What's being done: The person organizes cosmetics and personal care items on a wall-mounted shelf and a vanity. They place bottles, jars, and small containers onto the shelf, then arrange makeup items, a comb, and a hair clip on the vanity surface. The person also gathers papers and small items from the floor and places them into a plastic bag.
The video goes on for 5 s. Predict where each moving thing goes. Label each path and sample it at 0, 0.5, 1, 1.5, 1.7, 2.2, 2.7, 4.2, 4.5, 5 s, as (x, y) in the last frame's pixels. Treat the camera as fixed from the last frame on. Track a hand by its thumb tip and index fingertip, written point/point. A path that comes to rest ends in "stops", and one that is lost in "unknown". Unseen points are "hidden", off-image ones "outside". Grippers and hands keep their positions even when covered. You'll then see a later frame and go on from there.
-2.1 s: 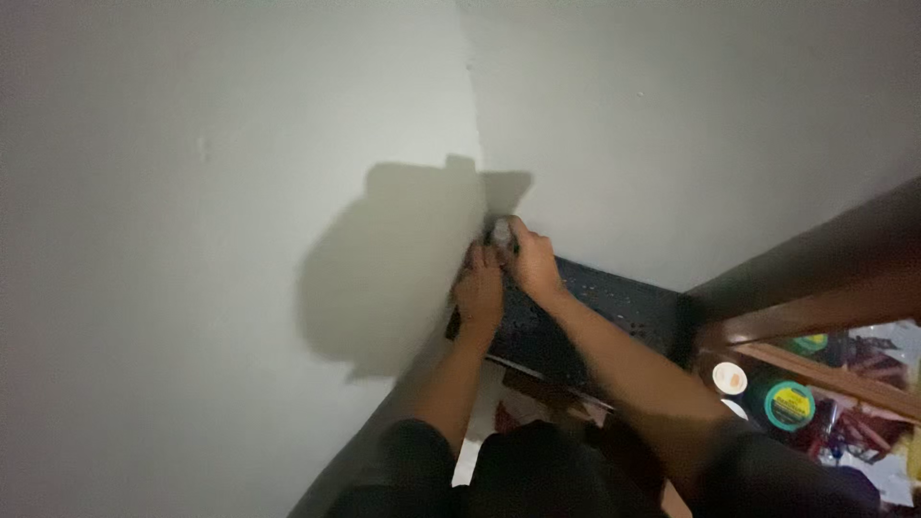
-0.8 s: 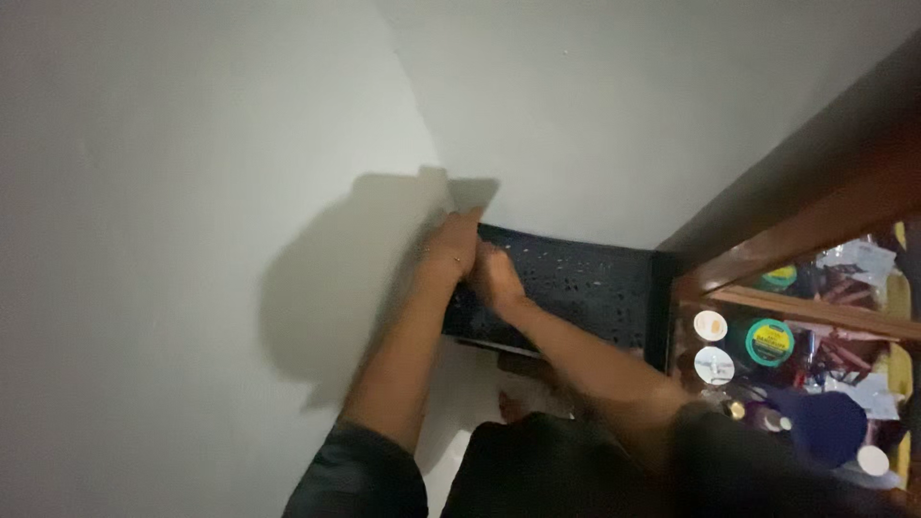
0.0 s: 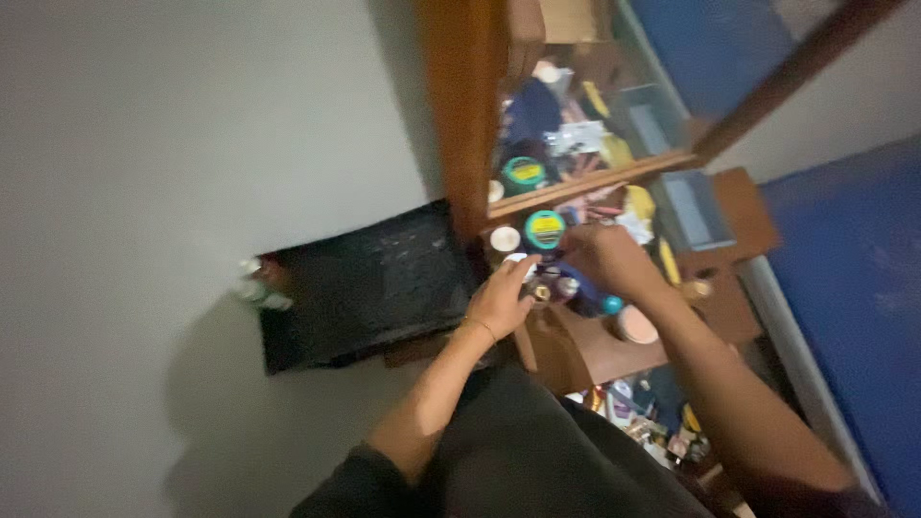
green and white bottle: (263, 295) (263, 295) (263, 295) (263, 295) (263, 295) (248, 286) (232, 302) (211, 299) stops
tall bottle with wide white cap: hidden hidden (637, 229) (398, 203) (271, 252) (237, 270) (219, 270) (182, 241) stops
amber bottle with gold cap: (694, 289) (668, 267) (702, 243) (439, 208) (321, 239) (266, 265) (248, 266) (192, 267) stops
small clear perfume bottle with gold cap: (540, 294) (540, 294) (540, 294) (540, 294) (540, 294) (540, 294) (540, 294) (540, 294) (540, 294) (500, 273)
left hand: (534, 297)/(539, 253) (603, 268)/(614, 242) (620, 244)/(618, 218) (433, 200)/(409, 167) (325, 247)/(281, 212) (268, 283)/(236, 268) (253, 303)/(228, 293) (270, 305)/(247, 303) (337, 248)/(314, 226) (494, 260)/(489, 247)
right hand: (567, 257)/(566, 245) (648, 276)/(665, 252) (683, 242)/(701, 222) (427, 223)/(434, 184) (322, 257)/(332, 230) (273, 282)/(283, 254) (259, 281)/(269, 254) (284, 259)/(288, 235) (332, 219)/(326, 205) (541, 234)/(535, 225)

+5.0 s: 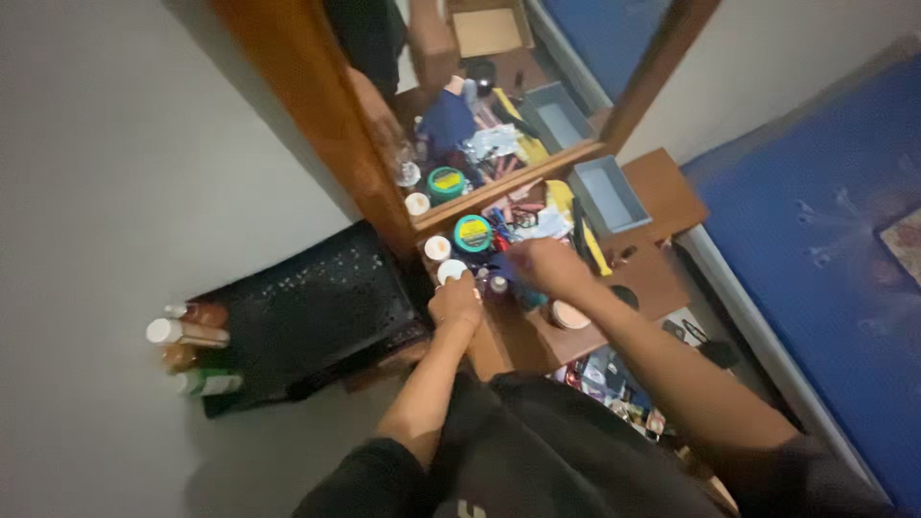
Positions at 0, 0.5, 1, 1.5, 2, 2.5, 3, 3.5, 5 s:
small clear perfume bottle with gold cap: (476, 315) (448, 298) (417, 280) hidden hidden hidden hidden (220, 337) (220, 337)
purple bottle with white cap: (497, 286) (502, 277) (488, 280) (277, 316) (256, 316) (257, 293) (238, 303) (218, 314) (218, 314)
jar with teal lid and yellow label: (472, 233) (472, 233) (472, 233) (472, 233) (472, 233) (472, 233) (472, 233) (468, 245) (265, 276)
jar with plain white lid: (452, 272) (452, 272) (452, 272) (452, 272) (452, 272) (452, 272) (452, 272) (451, 250) (270, 329)
left hand: (476, 291)/(470, 279) (497, 309)/(489, 280) (435, 287)/(420, 267) (269, 290)/(279, 261) (259, 299)/(258, 287) (268, 298)/(251, 281) (251, 307)/(238, 288) (450, 259)/(455, 250) (308, 338)/(291, 304)
right hand: (519, 268)/(513, 258) (511, 279)/(507, 270) (498, 276)/(503, 258) (285, 313)/(284, 301) (270, 315)/(265, 299) (273, 304)/(263, 288) (253, 301)/(260, 273) (461, 227)/(458, 211) (295, 289)/(276, 250)

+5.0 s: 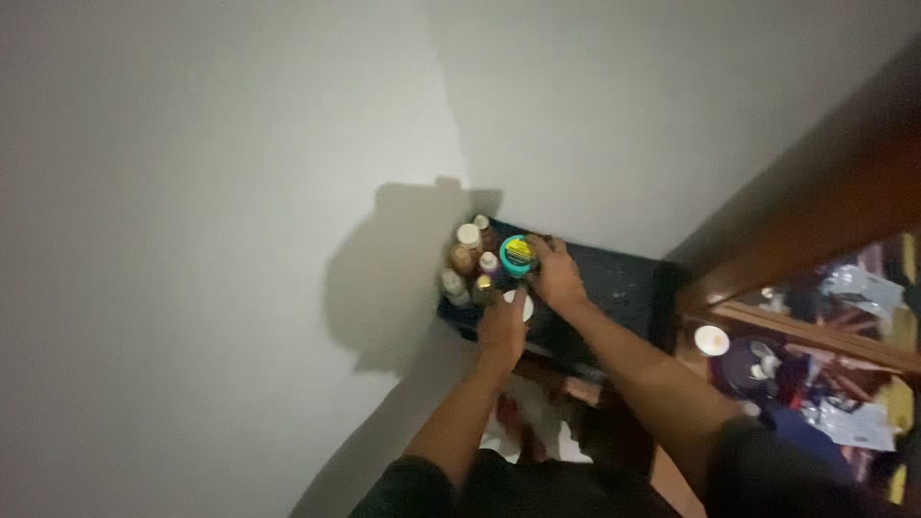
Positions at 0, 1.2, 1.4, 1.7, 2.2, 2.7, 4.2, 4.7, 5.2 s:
jar with teal lid and yellow label: (518, 255) (498, 261) stops
jar with plain white lid: (520, 305) (494, 238) (478, 230) (500, 252) stops
small white jar with orange mark on lid: (711, 340) (711, 340) (711, 340) (711, 340) (672, 305) (664, 273) (469, 243) stops
white jar with peach lid: (857, 487) (857, 487) (857, 487) (857, 487) (857, 487) (857, 487) (857, 487) (851, 416) (822, 412)
left hand: (522, 323)/(519, 287) (493, 293)/(495, 281) (494, 294)/(497, 285) (549, 302)/(549, 298) (664, 319)/(673, 308) (656, 297)/(649, 260) (784, 380)/(822, 332) (763, 430)/(777, 412) (770, 423)/(758, 412)
right hand: (528, 275)/(529, 235) (496, 263)/(492, 215) (484, 255)/(477, 207) (553, 276)/(555, 239) (743, 354)/(748, 343) (646, 283)/(661, 249) (817, 348)/(820, 327) (768, 420)/(809, 407) (778, 437)/(811, 411)

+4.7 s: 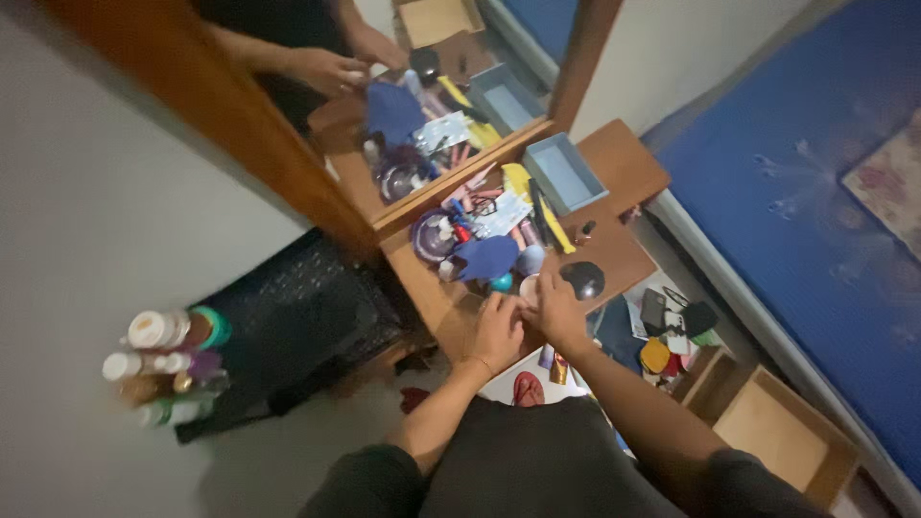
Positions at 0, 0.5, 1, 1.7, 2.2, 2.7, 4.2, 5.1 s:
white jar with peach lid: (531, 291) (527, 295) (537, 302) (514, 290) (244, 318) (197, 338) (220, 316) (202, 293)
small jar with light blue lid: hidden hidden (518, 288) hidden hidden hidden (259, 251) hidden
round black compact: (581, 281) (581, 281) (557, 281) (533, 281) (274, 284) (242, 291) hidden hidden
left hand: (518, 325)/(519, 305) (535, 309)/(528, 304) (545, 310)/(516, 300) (518, 295)/(507, 284) (255, 319)/(264, 311) (203, 341)/(214, 329) (230, 317)/(253, 304) (219, 312)/(224, 294)
right hand: (521, 313)/(539, 285) (526, 325)/(534, 291) (554, 304)/(554, 264) (518, 301)/(517, 260) (278, 318)/(276, 257) (247, 310)/(255, 256) (256, 259)/(283, 245) (212, 285)/(240, 272)

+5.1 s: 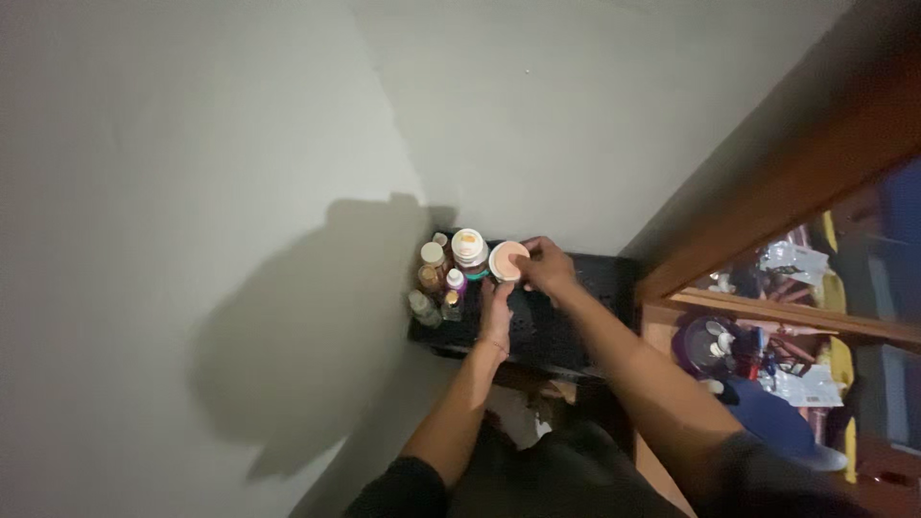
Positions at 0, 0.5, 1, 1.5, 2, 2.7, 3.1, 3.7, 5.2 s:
white jar with peach lid: (509, 260) (490, 257) (487, 266) stops
blue cloth face mask: (770, 417) (770, 417) (770, 417) (754, 317) (791, 276) (713, 319) hidden hidden hidden
eyelash curler with blue handles: hidden hidden hidden hidden hidden hidden (769, 279) (713, 275) (613, 283)
left hand: (510, 280)/(500, 263) (486, 277)/(482, 269) (698, 358)/(702, 323) (696, 344)/(691, 317) (743, 273)/(728, 259) (698, 284)/(701, 277) (713, 291)/(705, 277) (705, 278)/(699, 279) (609, 277)/(624, 291)
right hand: (512, 256)/(524, 251) (486, 269)/(494, 261) (762, 345)/(752, 314) (769, 323)/(777, 314) (801, 275)/(802, 266) (714, 304)/(703, 283) (768, 295)/(772, 273) (753, 297)/(776, 256) (698, 269)/(701, 265)

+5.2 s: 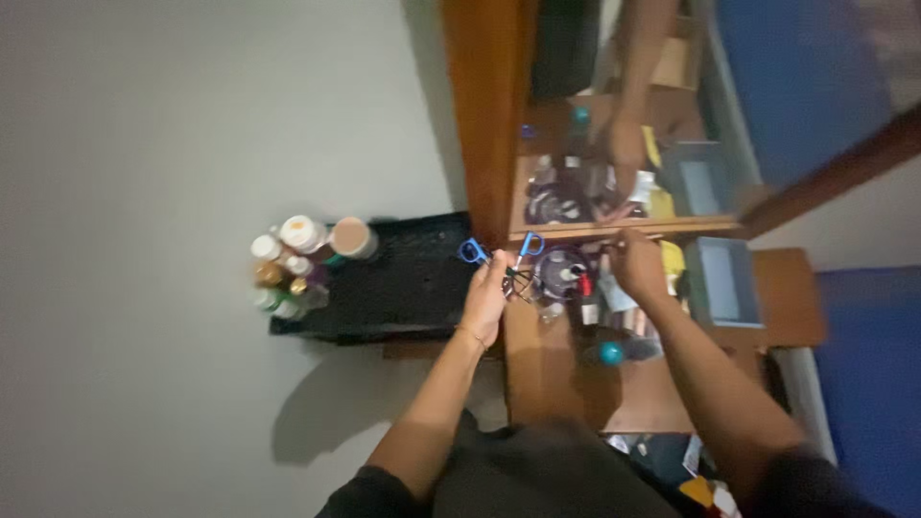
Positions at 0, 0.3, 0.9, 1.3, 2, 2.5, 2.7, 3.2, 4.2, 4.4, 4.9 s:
blue cloth face mask: hidden (482, 260) hidden hidden hidden hidden (453, 324) (506, 341) (544, 374) (482, 383) hidden
eyelash curler with blue handles: (504, 259) (456, 264) (342, 323) (344, 321) (364, 346) (389, 330) (488, 321) (544, 332) (504, 318) (434, 341) (340, 401)
left hand: (499, 253)/(516, 268) (448, 258)/(471, 272) (355, 312)/(372, 316) (363, 305)/(371, 319) (379, 329)/(384, 347) (409, 315)/(419, 322) (508, 319)/(513, 320) (562, 328)/(563, 328) (525, 312)/(530, 306) (449, 333)/(459, 329) (354, 388)/(366, 395)
right hand: (612, 247)/(616, 243) (527, 252)/(530, 246) (386, 288)/(385, 290) (363, 315)/(367, 311) (355, 285)/(354, 274) (380, 281)/(382, 264) (525, 253)/(528, 246) (641, 285)/(638, 284) (571, 268)/(572, 264) (453, 305)/(453, 283) (389, 312)/(381, 300)

